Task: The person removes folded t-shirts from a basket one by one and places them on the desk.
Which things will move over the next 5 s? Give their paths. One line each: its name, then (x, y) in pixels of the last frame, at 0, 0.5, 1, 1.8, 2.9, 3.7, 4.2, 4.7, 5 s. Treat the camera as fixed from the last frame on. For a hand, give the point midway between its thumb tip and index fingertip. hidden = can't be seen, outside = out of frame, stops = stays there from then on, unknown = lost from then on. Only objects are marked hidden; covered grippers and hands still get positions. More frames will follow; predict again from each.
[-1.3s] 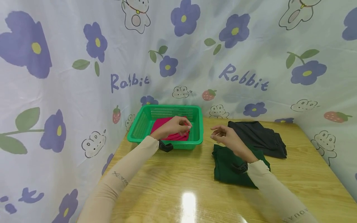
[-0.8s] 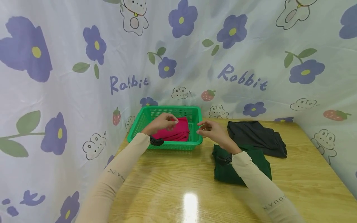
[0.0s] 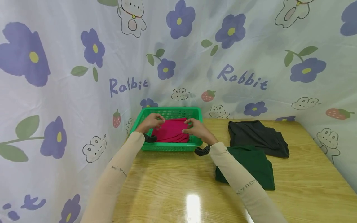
left hand: (158, 122) (156, 121) (154, 122) (155, 127) (158, 131) (156, 128) (157, 126) (159, 124) (160, 123)
right hand: (177, 127) (173, 125) (173, 127) (173, 129) (170, 133) (170, 130) (173, 127) (178, 125) (181, 124)

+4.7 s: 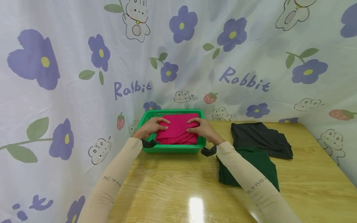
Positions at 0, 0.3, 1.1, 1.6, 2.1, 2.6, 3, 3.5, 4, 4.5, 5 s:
folded pink t-shirt: (178, 128) (179, 128) (188, 129) (198, 131) (206, 135) (213, 138) (218, 140) (225, 144) (236, 148) (248, 153) (260, 156)
left hand: (163, 126) (164, 125) (171, 126) (180, 129) (187, 134) (193, 136) (199, 138) (206, 141) (216, 145) (228, 150) (241, 155)
right hand: (181, 127) (184, 126) (194, 127) (204, 129) (213, 133) (220, 136) (225, 138) (233, 142) (243, 146) (256, 152) (267, 156)

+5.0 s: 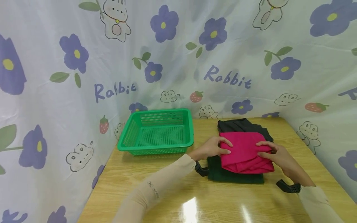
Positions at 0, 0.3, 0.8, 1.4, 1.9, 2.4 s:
folded pink t-shirt: (245, 151) (251, 154) (263, 156) (276, 159) (284, 160) (284, 164)
left hand: (227, 151) (233, 153) (246, 156) (258, 159) (266, 160) (265, 164)
right hand: (252, 150) (257, 152) (269, 154) (281, 155) (289, 156) (291, 159)

